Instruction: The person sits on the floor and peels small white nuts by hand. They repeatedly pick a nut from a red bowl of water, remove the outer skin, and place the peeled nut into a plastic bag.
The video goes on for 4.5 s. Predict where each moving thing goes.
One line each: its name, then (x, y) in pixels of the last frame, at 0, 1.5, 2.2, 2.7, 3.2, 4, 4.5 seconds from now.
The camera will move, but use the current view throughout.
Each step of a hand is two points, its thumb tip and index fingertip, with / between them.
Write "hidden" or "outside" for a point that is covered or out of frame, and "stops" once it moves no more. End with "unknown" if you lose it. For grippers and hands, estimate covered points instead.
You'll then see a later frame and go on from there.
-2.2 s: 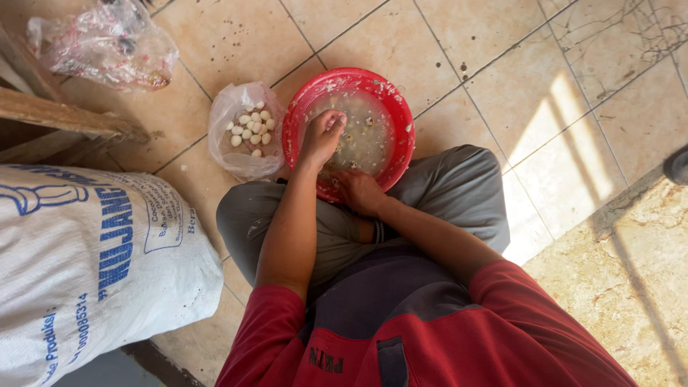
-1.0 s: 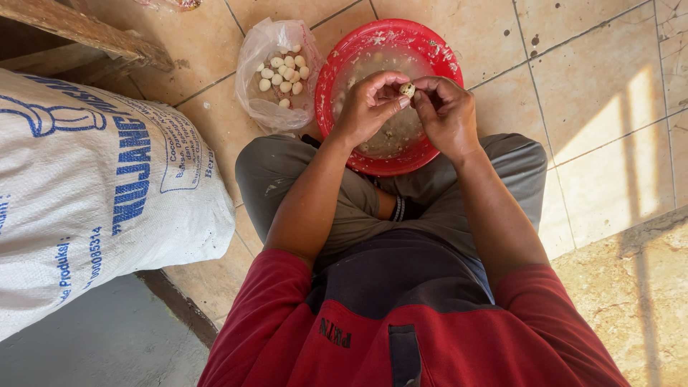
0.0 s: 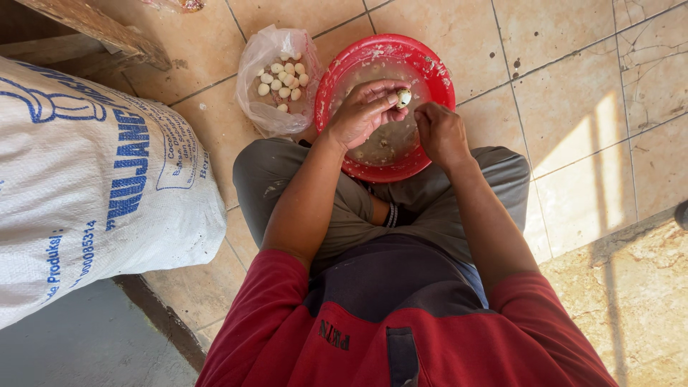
left hand: (394, 96)/(407, 85) (400, 108)/(412, 94) (406, 112)/(412, 98) (406, 108)/(409, 90) (407, 111)/(409, 93) (407, 114)/(410, 96) (404, 107)/(413, 85)
right hand: (415, 113)/(419, 113) (439, 90)/(438, 86) (417, 101)/(421, 97) (434, 95)/(430, 89) (425, 100)/(422, 96) (420, 107)/(422, 95) (425, 105)/(427, 96)

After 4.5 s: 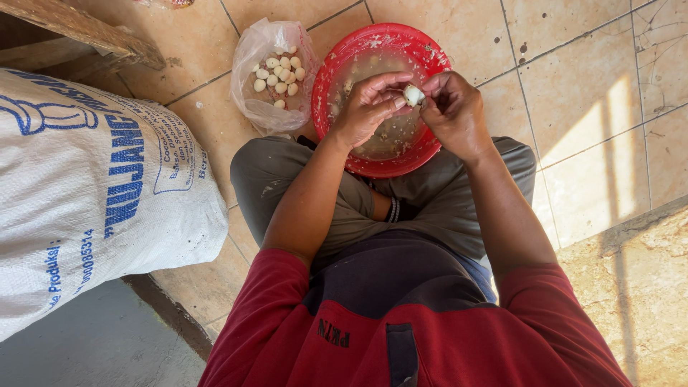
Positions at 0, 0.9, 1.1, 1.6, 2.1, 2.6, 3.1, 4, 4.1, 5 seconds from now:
left hand: (401, 101)/(411, 77) (409, 102)/(405, 77) (406, 106)/(412, 83) (409, 102)/(415, 87) (414, 101)/(414, 71) (407, 99)/(412, 85) (413, 112)/(416, 85) (411, 107)/(418, 89) (408, 101)/(411, 85) (403, 92)/(408, 80)
right hand: (423, 98)/(424, 88) (415, 98)/(414, 94) (417, 97)/(416, 93) (420, 94)/(425, 88) (424, 94)/(429, 85) (441, 90)/(438, 86) (423, 104)/(423, 95) (446, 81)/(444, 75) (446, 80)/(441, 78) (420, 89)/(421, 88)

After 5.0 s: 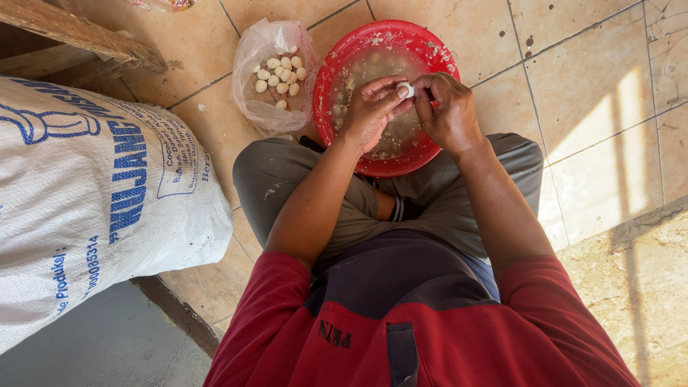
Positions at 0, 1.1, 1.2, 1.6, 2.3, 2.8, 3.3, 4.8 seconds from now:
left hand: (402, 92)/(407, 79) (266, 65)/(270, 68) (267, 64)/(272, 67) (309, 75)/(302, 71) (374, 115)/(379, 98) (367, 71)/(378, 76) (391, 94)/(394, 83) (407, 99)/(410, 88)
right hand: (419, 89)/(419, 87) (396, 91)/(392, 81) (396, 95)/(392, 81) (393, 116)/(388, 106) (387, 142)/(380, 133) (375, 165)/(373, 154) (409, 97)/(410, 88) (416, 99)/(422, 91)

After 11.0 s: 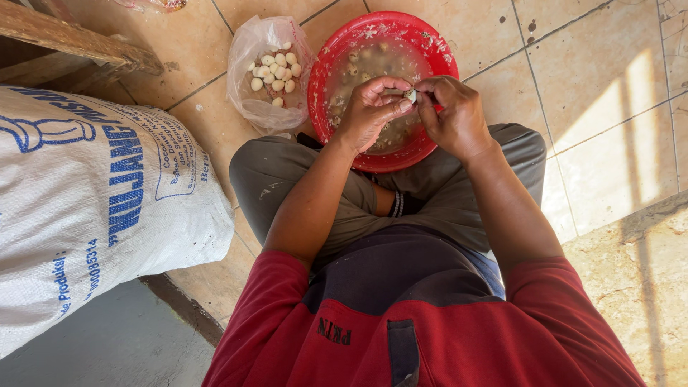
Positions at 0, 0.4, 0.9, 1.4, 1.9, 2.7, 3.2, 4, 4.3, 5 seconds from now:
left hand: (406, 104)/(407, 90) (401, 97)/(407, 84) (407, 103)/(404, 89) (400, 93)/(410, 85) (399, 91)/(406, 92) (412, 112)/(419, 91) (407, 103)/(409, 78) (404, 100)/(417, 83) (400, 96)/(405, 73) (407, 102)/(404, 86)
right hand: (420, 95)/(421, 87) (432, 85)/(432, 80) (418, 95)/(421, 91) (430, 93)/(430, 90) (424, 98)/(421, 89) (425, 91)/(423, 86) (423, 92)/(426, 83) (444, 76)/(441, 70) (421, 96)/(419, 89) (419, 91)/(417, 84)

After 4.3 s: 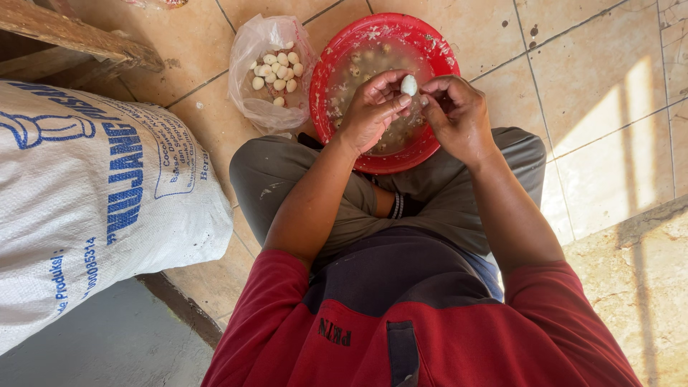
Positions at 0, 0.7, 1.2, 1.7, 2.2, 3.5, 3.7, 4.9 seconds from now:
small speckled quail egg (nut-like): (409, 86) (412, 94) (415, 96) (410, 95) (405, 90) (408, 96) (406, 96) (403, 103)
right hand: (425, 98)/(424, 91) (424, 93)/(422, 86) (429, 90)/(430, 84) (429, 102)/(428, 89) (435, 96)/(432, 90) (424, 96)/(428, 88) (436, 88)/(435, 82) (415, 106)/(414, 97)

